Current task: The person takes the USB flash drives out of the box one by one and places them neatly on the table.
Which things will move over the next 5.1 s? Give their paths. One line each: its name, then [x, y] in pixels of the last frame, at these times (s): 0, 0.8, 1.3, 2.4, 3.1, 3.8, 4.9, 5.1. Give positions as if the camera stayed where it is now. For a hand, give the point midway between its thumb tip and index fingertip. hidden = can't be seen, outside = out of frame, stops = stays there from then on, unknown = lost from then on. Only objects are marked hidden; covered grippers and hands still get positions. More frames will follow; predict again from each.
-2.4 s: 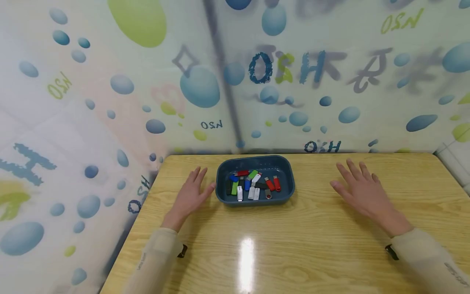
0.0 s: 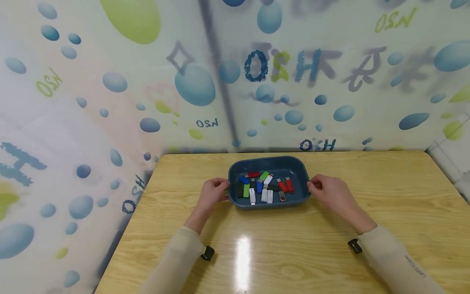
dark blue plastic box: [269, 182] [292, 183] [291, 183] [291, 183] [291, 183] [287, 181] stops
red USB flash drive: [289, 185] [289, 185] [289, 185] hidden [314, 178] [349, 182] [356, 204] [356, 204]
left hand: [226, 183] [247, 183] [247, 183] [247, 184] [248, 184] [243, 181] stops
right hand: [306, 186] [330, 187] [316, 182] [306, 186] [306, 178] [340, 184] [352, 205] [352, 206]

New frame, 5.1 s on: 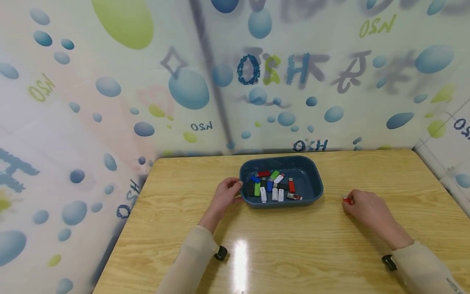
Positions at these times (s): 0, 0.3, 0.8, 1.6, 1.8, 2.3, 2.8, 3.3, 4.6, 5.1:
red USB flash drive: [292, 185] [292, 185] [292, 185] [292, 185] [292, 185] hidden hidden hidden [329, 175] [352, 183]
right hand: [345, 204] [345, 205] [336, 187] [291, 176] [290, 181] [288, 184] [288, 184] [289, 185] [321, 176] [342, 183]

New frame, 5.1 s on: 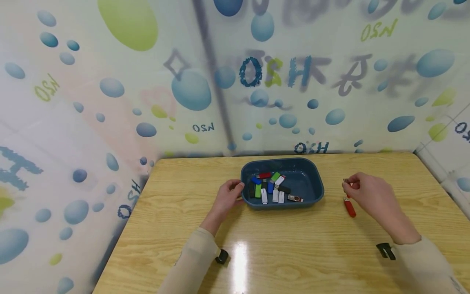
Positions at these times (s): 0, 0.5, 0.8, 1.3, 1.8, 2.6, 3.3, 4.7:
red USB flash drive: [352, 185] [359, 196] [361, 201] [362, 208] stops
right hand: [343, 186] [354, 192] [356, 197] [358, 205] [358, 207] [347, 190] [295, 186] [276, 187]

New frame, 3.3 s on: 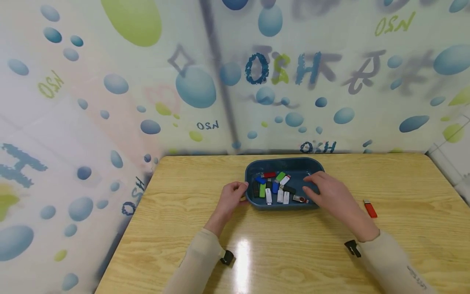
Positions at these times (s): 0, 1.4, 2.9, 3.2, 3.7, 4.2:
black USB flash drive: [289, 189] [285, 187] [294, 181] [305, 180] [329, 179] [352, 183]
right hand: [301, 187] [281, 187] [289, 184] [298, 184] [320, 183] [342, 185]

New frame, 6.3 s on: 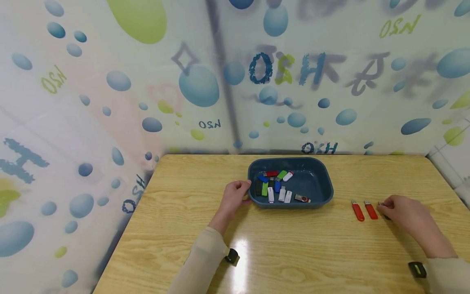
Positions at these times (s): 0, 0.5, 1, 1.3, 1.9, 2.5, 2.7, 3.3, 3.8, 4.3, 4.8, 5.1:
silver swivel USB flash drive: [303, 198] [303, 198] [303, 198] [303, 198] [303, 198] [303, 198] [303, 198] [299, 195] [301, 192] [303, 189] [301, 188] [300, 186]
right hand: [379, 209] [379, 211] [379, 209] [382, 203] [333, 184] [297, 186] [293, 189] [293, 197] [293, 187] [295, 181] [294, 191] [293, 189]

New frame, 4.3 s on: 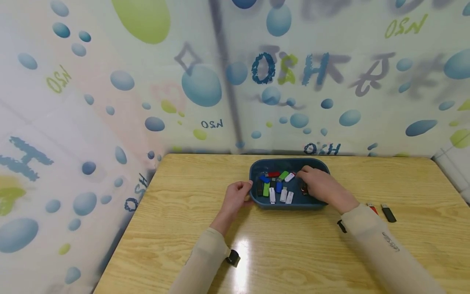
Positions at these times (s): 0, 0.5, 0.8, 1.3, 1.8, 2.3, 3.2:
silver swivel USB flash drive: [305, 190] [303, 189] [302, 187] [301, 187] [307, 180] [327, 181] [379, 192]
right hand: [297, 182] [296, 192] [295, 190] [296, 189] [302, 184] [320, 184] [369, 195]

